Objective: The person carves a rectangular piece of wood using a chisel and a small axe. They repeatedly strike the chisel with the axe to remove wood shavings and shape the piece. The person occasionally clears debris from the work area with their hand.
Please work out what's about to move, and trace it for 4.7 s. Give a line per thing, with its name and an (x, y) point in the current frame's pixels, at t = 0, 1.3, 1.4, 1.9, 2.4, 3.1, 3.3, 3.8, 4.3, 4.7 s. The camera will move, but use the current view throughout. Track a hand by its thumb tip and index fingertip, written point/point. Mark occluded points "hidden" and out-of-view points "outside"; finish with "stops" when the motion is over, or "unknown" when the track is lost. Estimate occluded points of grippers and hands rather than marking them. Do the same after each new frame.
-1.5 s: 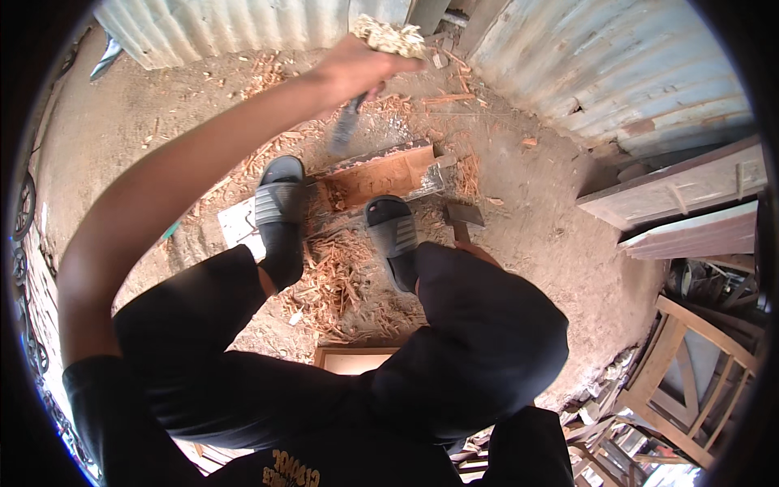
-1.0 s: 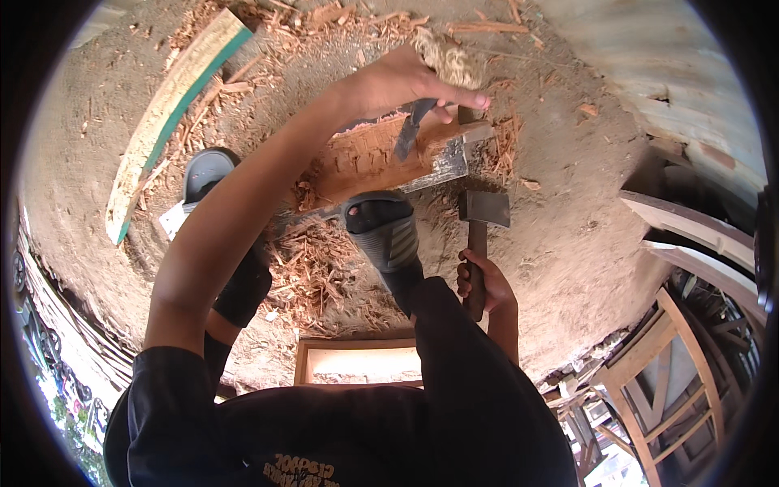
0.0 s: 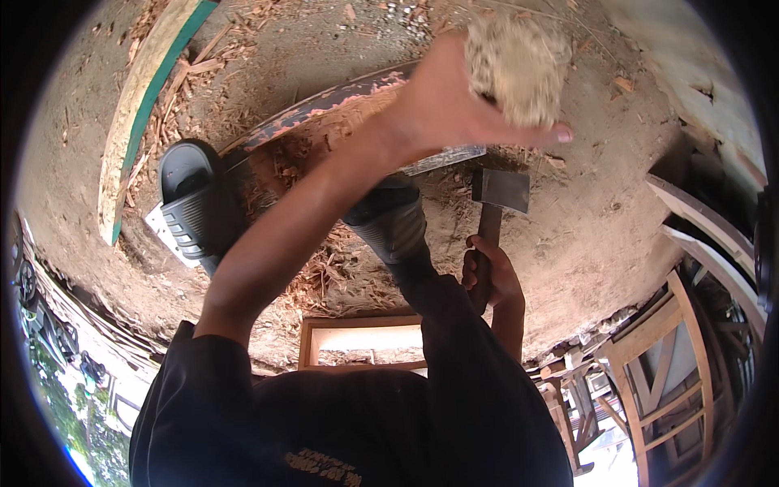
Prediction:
steel chisel with frayed wooden handle: (502, 83) (485, 121) (487, 122) (486, 121) (485, 119) (488, 121) (480, 118) (519, 111) (489, 124) (486, 133)
small axe with dark wooden handle: (491, 225) (624, 239) (640, 243) (655, 263) (683, 298) (683, 301) (598, 213) (563, 219) (546, 228) (536, 227)
left hand: (560, 135)/(545, 81) (547, 148)/(547, 131) (546, 148)/(547, 132) (547, 147)/(544, 130) (545, 141)/(540, 124) (540, 139)/(534, 122) (538, 137)/(539, 122) (579, 133)/(576, 121) (534, 141)/(529, 120) (528, 156)/(527, 138)
right hand: (476, 238)/(471, 247) (600, 247)/(591, 246) (616, 242)/(603, 239) (629, 249)/(618, 247) (668, 291)/(654, 278) (629, 264)/(625, 264) (544, 238)/(552, 236) (538, 230)/(536, 235) (522, 243)/(521, 245) (513, 242)/(513, 243)

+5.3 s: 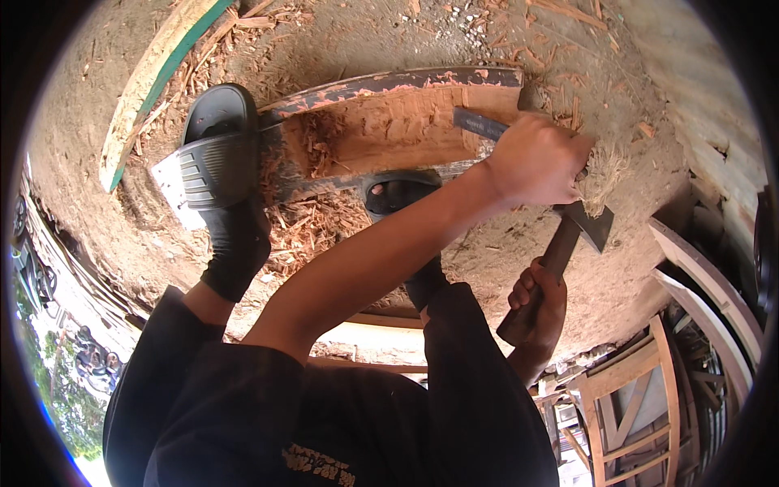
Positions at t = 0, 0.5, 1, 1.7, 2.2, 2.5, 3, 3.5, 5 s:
small axe with dark wooden handle: (560, 252) (631, 275) (628, 272) (608, 248) (652, 305) (581, 244) (519, 250) (517, 246) (511, 252)
left hand: (567, 179)/(566, 156) (568, 170)/(569, 155) (568, 164)/(569, 153) (566, 161)/(566, 147) (564, 159)/(564, 149) (566, 159)/(579, 132) (575, 174)/(603, 158) (600, 175)/(611, 138) (600, 225)/(565, 166)
right hand: (539, 263)/(537, 264) (607, 275)/(602, 277) (609, 274)/(602, 277) (563, 269)/(568, 266) (616, 285)/(613, 285) (550, 254)/(548, 256) (493, 262)/(492, 270) (490, 263)/(492, 271) (494, 263)/(495, 277)

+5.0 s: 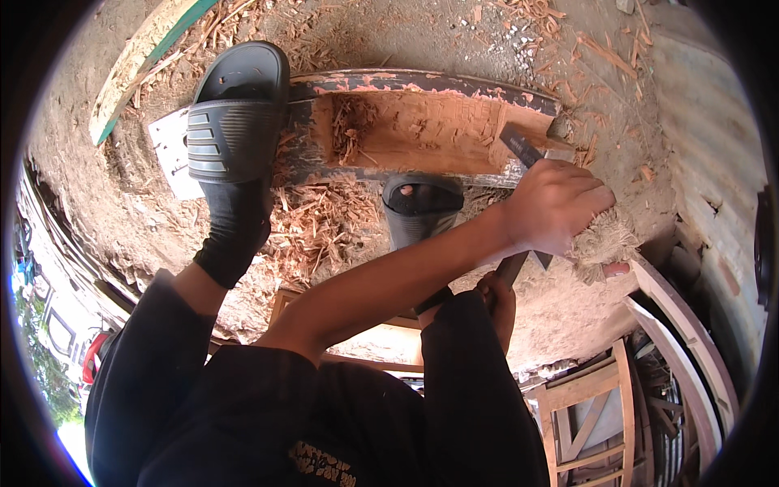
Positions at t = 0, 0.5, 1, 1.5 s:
steel chisel with frayed wooden handle: (543, 175) (540, 173) (547, 167) (552, 157)
small axe with dark wooden handle: (511, 267) (511, 267) (588, 292) (638, 306)
left hand: (609, 260)/(589, 204) (586, 247)/(585, 205) (592, 202)/(593, 180) (593, 188)/(598, 174)
right hand: (494, 275)/(492, 288) (494, 273)/(493, 285) (557, 293)/(554, 300) (594, 311)/(597, 298)

